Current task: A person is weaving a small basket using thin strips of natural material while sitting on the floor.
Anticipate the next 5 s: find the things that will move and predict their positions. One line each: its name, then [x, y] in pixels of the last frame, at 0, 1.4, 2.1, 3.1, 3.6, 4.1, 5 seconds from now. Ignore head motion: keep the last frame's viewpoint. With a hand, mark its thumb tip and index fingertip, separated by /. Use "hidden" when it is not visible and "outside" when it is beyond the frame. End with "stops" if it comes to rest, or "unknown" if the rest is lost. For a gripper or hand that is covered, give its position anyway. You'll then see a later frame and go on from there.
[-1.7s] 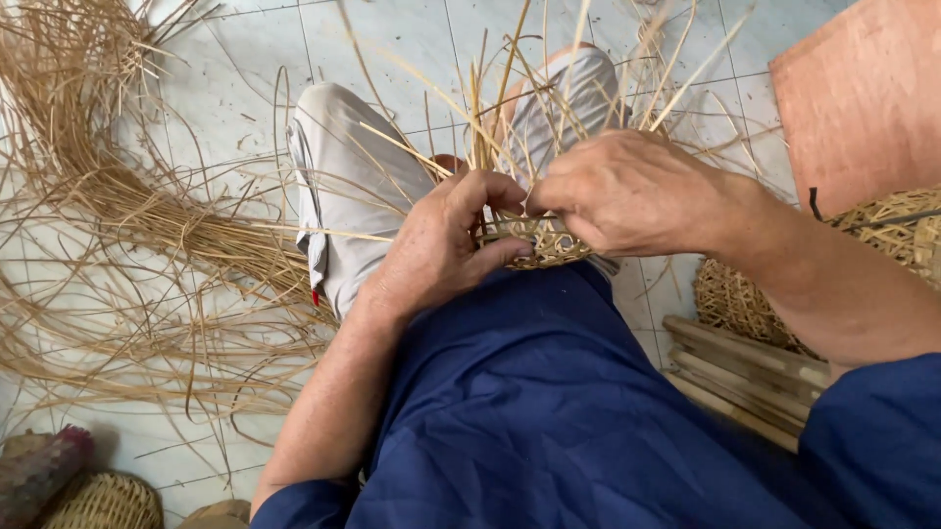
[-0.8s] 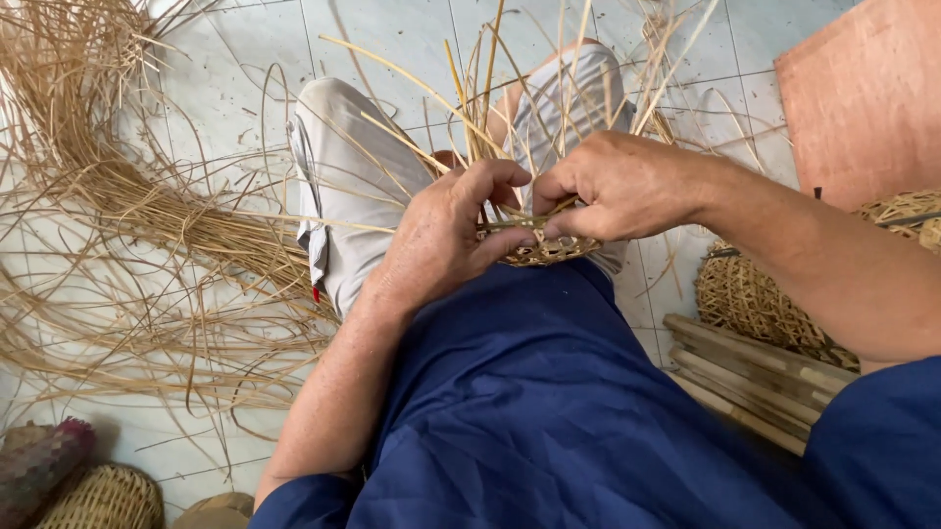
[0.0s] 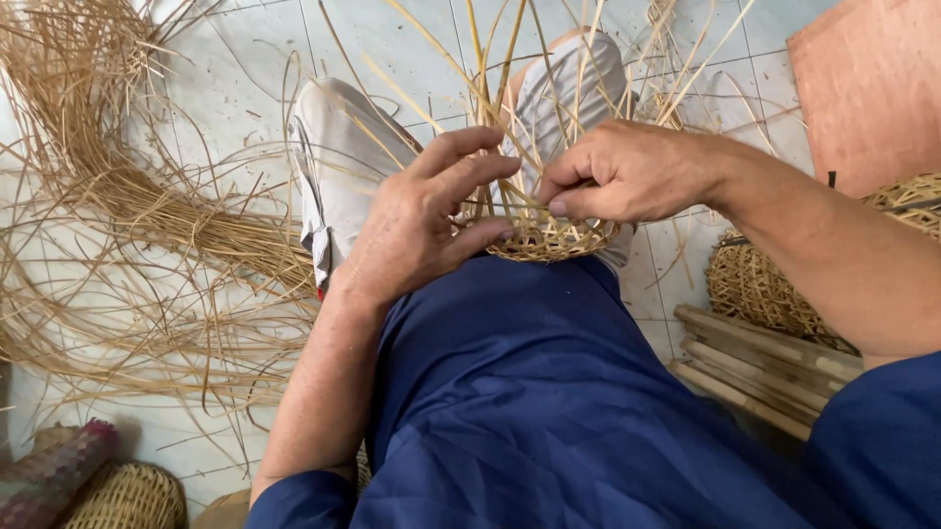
small unfinished woven basket: [535, 232] [556, 231] [554, 232] [557, 239] [543, 240] stops
left hand: [517, 226]/[514, 166] [500, 187]/[508, 176] [530, 214]/[537, 152] [538, 192]/[565, 177] [499, 173]/[482, 186] [394, 14]/outside [501, 210]/[491, 188]
right hand: [547, 207]/[567, 226] [545, 196]/[566, 219] [553, 196]/[559, 207] [552, 201]/[568, 221] [543, 212]/[559, 223] [542, 217]/[560, 232] [550, 221]/[552, 227]

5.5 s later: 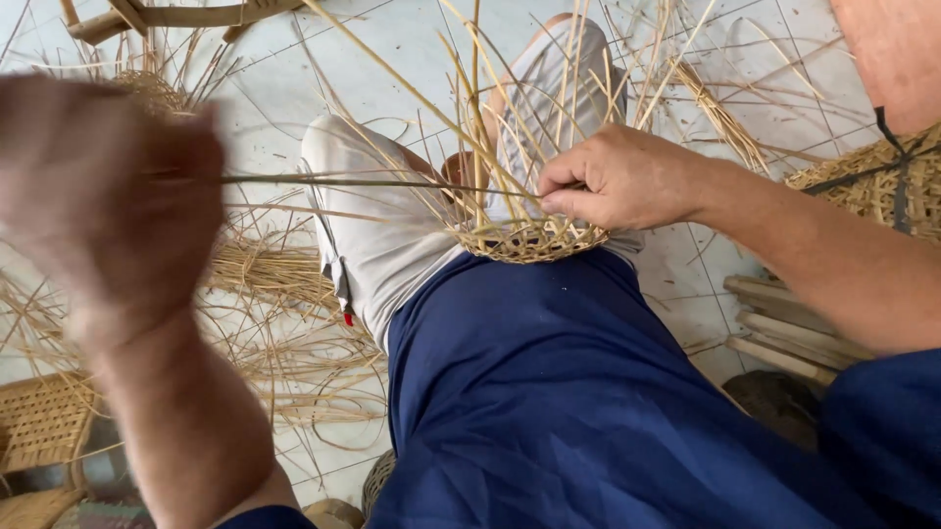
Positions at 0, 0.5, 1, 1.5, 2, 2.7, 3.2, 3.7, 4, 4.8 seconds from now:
small unfinished woven basket: [529, 237] [536, 235] [550, 229] [549, 230] [549, 230] [551, 235] [550, 236] [553, 240] stops
left hand: [191, 99]/[163, 159] [152, 311]/[90, 300] [538, 225]/[500, 189] [533, 218]/[505, 198] [536, 219]/[508, 190] [536, 219]/[515, 147] [532, 232]/[511, 150] [542, 242]/[521, 164] [521, 218]/[480, 157] [544, 268]/[500, 195]
right hand: [546, 206]/[560, 218] [552, 202]/[566, 213] [558, 202]/[565, 208] [560, 208]/[558, 205] [555, 219]/[558, 210] [552, 210]/[554, 222] [552, 221]/[561, 224] [553, 227]/[567, 231] [556, 226]/[573, 232] [551, 245]/[572, 248]

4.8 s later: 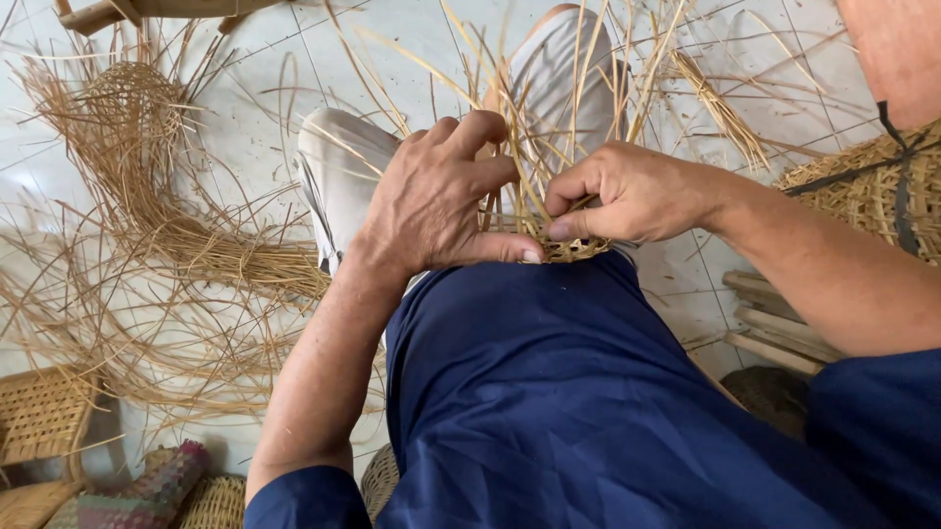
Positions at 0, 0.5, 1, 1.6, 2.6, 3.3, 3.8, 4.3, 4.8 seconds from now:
left hand: [540, 264]/[496, 190] [534, 253]/[501, 185] [523, 241]/[506, 200] [510, 242]/[514, 218] [504, 237]/[511, 222] [506, 238]/[516, 227] [507, 215]/[498, 213] [488, 216]/[479, 221] [492, 211]/[491, 218]
right hand: [547, 240]/[569, 243] [549, 232]/[572, 235] [547, 228]/[566, 233] [543, 230]/[549, 238] [542, 226]/[546, 233] [541, 228]/[536, 236] [527, 218]/[556, 218] [520, 221]/[546, 215] [518, 219]/[535, 217]

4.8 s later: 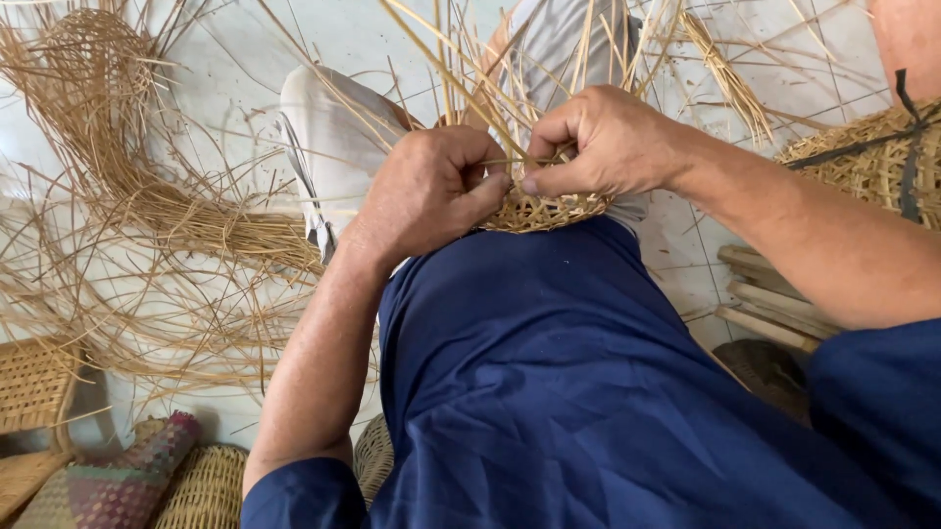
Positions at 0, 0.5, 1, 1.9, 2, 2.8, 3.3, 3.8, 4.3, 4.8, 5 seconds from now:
left hand: [496, 179]/[494, 187] [499, 181]/[482, 192] [488, 161]/[492, 176] [510, 174]/[513, 170] [509, 173]/[514, 163] [513, 192]/[543, 179] [497, 181]/[523, 126] [516, 181]/[520, 166] [511, 174]/[494, 173] [483, 183]/[489, 135] [441, 157]/[451, 146]
right hand: [523, 188]/[541, 186] [537, 191]/[537, 192] [518, 190]/[536, 195] [527, 189]/[571, 190] [528, 178]/[556, 190] [528, 158]/[554, 190] [693, 20]/[554, 108] [532, 149]/[507, 131] [566, 145]/[557, 162] [529, 189]/[529, 194] [526, 192]/[539, 198]

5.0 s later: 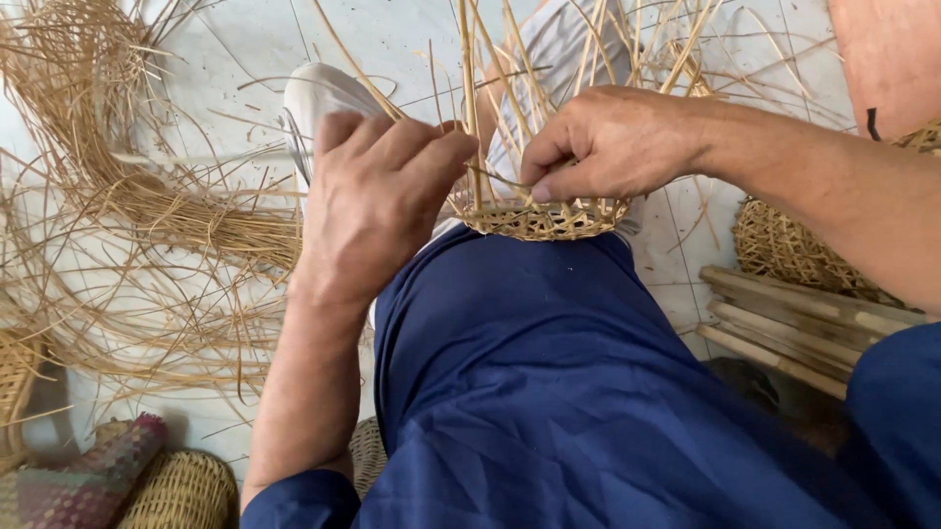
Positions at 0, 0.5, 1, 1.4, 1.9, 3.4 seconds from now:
small unfinished woven basket: [541, 215] [553, 214] [556, 217] [553, 220] [546, 216] [565, 206]
left hand: [462, 158]/[472, 147] [502, 154]/[509, 157] [505, 173]/[539, 144] [498, 178]/[531, 157] [439, 120]/[436, 113] [512, 196]/[510, 166]
right hand: [536, 198]/[547, 205] [542, 198]/[541, 204] [546, 195]/[517, 207] [541, 203]/[570, 207] [542, 200]/[554, 215] [567, 201]/[555, 186]

